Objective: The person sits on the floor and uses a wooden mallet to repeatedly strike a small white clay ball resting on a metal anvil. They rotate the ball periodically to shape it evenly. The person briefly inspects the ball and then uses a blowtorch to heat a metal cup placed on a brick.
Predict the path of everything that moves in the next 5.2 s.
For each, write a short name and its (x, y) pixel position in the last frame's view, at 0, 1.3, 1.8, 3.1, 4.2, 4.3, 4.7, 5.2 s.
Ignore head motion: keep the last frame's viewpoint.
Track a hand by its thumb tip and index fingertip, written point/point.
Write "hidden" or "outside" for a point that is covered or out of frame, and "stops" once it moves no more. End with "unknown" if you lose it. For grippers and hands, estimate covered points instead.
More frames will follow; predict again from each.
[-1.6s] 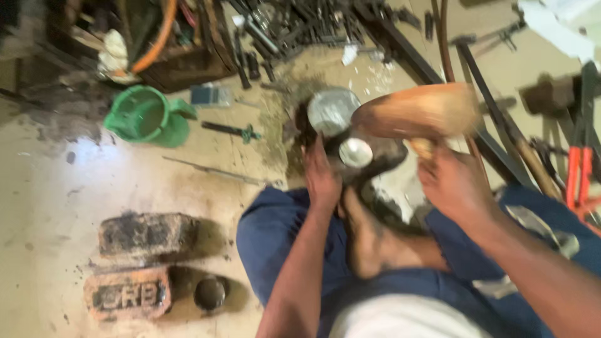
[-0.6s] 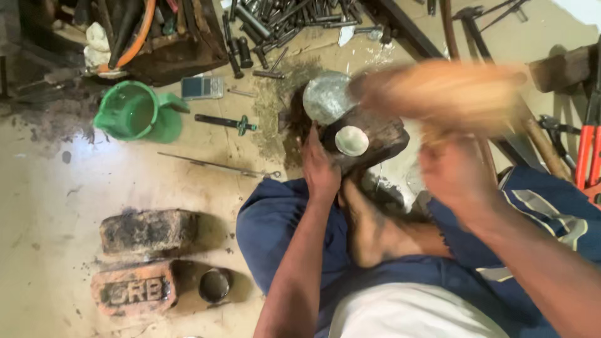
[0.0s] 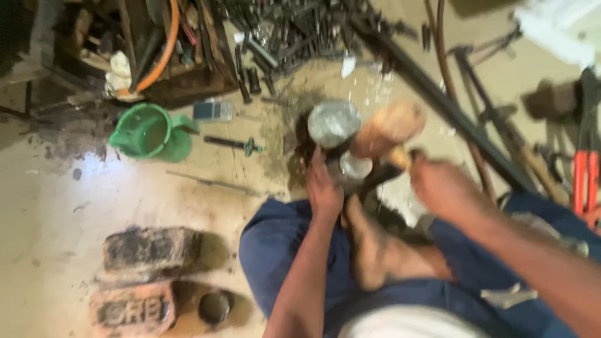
wooden mallet: (389, 133) (414, 98) (459, 88) (446, 106) (433, 93) (464, 102) (448, 124) (423, 137)
left hand: (327, 166)/(318, 137) (338, 165)/(318, 132) (325, 160)/(309, 131) (323, 165)/(305, 131) (339, 170)/(311, 135) (336, 169)/(311, 135) (331, 164)/(314, 146) (333, 167)/(337, 160)
right hand: (412, 170)/(411, 156) (426, 164)/(435, 152) (429, 154)/(434, 142) (417, 164)/(421, 156) (427, 156)/(436, 159) (429, 160)/(436, 159) (441, 160)/(459, 141) (428, 183)/(442, 167)

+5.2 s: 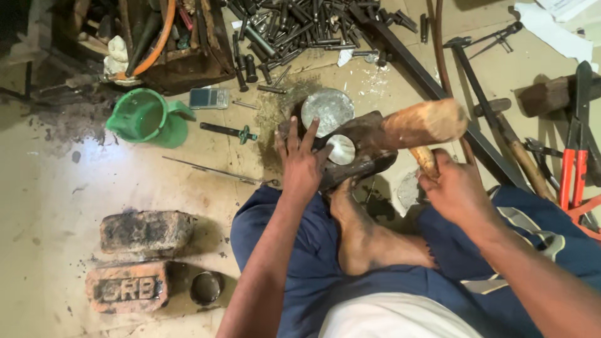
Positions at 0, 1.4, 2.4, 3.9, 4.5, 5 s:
wooden mallet: (415, 129) (435, 100) (414, 145) (409, 149) (419, 127) (376, 149)
small silvery-white domed disc: (340, 149) (331, 138) (328, 140) (353, 138) (359, 129) hidden
left hand: (326, 158)/(330, 151) (323, 134)/(324, 129) (327, 139)/(326, 132) (338, 139)/(335, 134) (336, 139)/(328, 142) (329, 136)/(331, 129)
right hand: (419, 175)/(433, 159) (420, 159)/(435, 144) (389, 180)/(391, 168) (399, 183)/(408, 189) (405, 175)/(416, 187) (389, 192)/(398, 186)

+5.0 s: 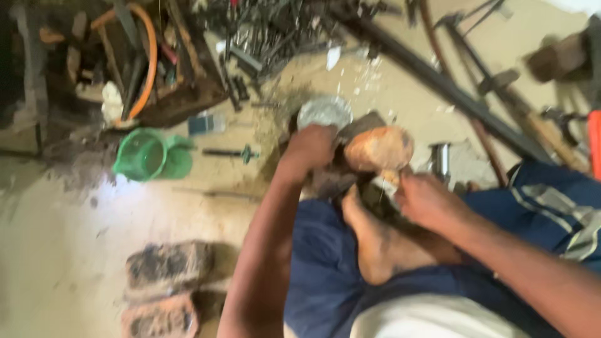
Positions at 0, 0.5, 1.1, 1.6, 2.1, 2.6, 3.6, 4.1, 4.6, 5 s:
wooden mallet: (379, 152) (380, 150) (432, 128) (376, 152) (378, 141) (424, 136) (377, 144) (419, 116) (380, 140) (382, 153)
left hand: (329, 145)/(331, 138) (333, 143)/(333, 142) (331, 151)/(325, 151) (333, 138)/(333, 138) (338, 140)/(334, 130) (329, 150)/(320, 151) (329, 154)/(326, 128) (329, 156)/(325, 153) (329, 153)/(328, 147) (333, 147)/(329, 148)
right hand: (399, 195)/(407, 187) (403, 185)/(411, 187) (413, 173)/(406, 159) (399, 190)/(407, 189) (407, 187)/(412, 166) (412, 174)/(410, 178) (403, 187)/(409, 172) (404, 167)/(420, 177) (400, 188)/(405, 170) (406, 185)/(413, 185)

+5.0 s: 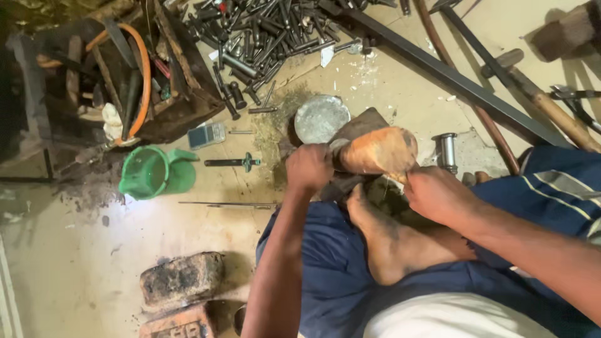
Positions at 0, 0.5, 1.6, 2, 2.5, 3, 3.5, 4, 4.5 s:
wooden mallet: (378, 154) (382, 124) (375, 124) (389, 113) (371, 161) (371, 147) (383, 118) (373, 148) (375, 144)
left hand: (329, 152)/(325, 154) (334, 166)/(317, 158) (325, 154)/(313, 146) (328, 163)/(314, 158) (324, 155)/(323, 148) (326, 161)/(323, 154) (329, 167)/(322, 164) (322, 151)/(322, 144) (326, 158)/(319, 138)
right hand: (407, 186)/(414, 185) (402, 176)/(414, 163) (408, 176)/(415, 163) (404, 170)/(418, 163) (405, 189)/(405, 177) (404, 184)/(405, 161) (400, 178)/(418, 181) (406, 185)/(409, 177) (406, 186)/(406, 159)

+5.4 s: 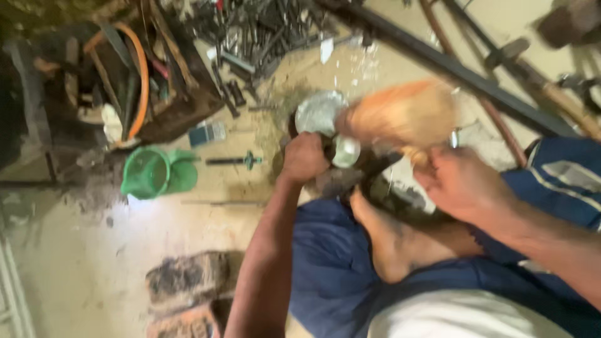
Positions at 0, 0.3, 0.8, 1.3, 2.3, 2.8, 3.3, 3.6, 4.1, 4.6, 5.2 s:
wooden mallet: (401, 115) (378, 124) (380, 151) (378, 138) (421, 97) (384, 137) (384, 135) (383, 139) (404, 108) (393, 253) (353, 223)
small silvery-white domed disc: (346, 151) (350, 152) hidden hidden (347, 142) (341, 139) (341, 139) (341, 140) (341, 140) (377, 223) (455, 219)
left hand: (328, 149)/(324, 143) (336, 155)/(322, 146) (330, 141)/(328, 128) (328, 147)/(326, 132) (332, 152)/(327, 149) (339, 151)/(331, 145) (328, 154)/(324, 144) (332, 146)/(332, 145) (331, 149)/(322, 158) (407, 222)/(398, 208) (429, 200)/(446, 195)
right hand: (422, 174)/(433, 169) (414, 178)/(421, 163) (420, 178)/(418, 169) (413, 176)/(415, 171) (422, 168)/(443, 170) (422, 170)/(425, 172) (418, 180)/(419, 163) (414, 171)/(416, 171) (423, 171)/(428, 148) (449, 282)/(446, 270) (473, 236)/(458, 219)

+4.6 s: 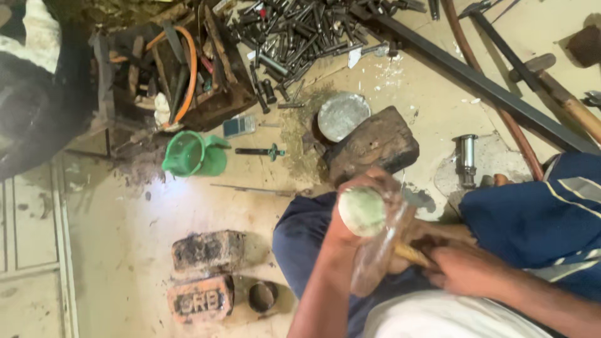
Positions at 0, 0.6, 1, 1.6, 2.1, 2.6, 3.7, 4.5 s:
wooden mallet: (383, 250) (346, 212) stops
small silvery-white domed disc: (362, 210) (438, 216) (430, 227) (430, 227) (412, 231) (389, 233) (382, 226) (375, 231)
left hand: (389, 212)/(383, 198) (414, 196)/(430, 193) (418, 228)/(425, 223) (416, 226)/(422, 229) (384, 220)/(398, 220) (356, 230)/(376, 220) (374, 250)/(368, 214) (348, 240)/(353, 220)
right hand: (432, 281)/(431, 270) (451, 232)/(441, 217) (461, 221)/(448, 219) (460, 213)/(443, 216) (438, 204)/(419, 209) (411, 214)/(398, 210) (407, 210)/(397, 205) (407, 224)/(399, 218)

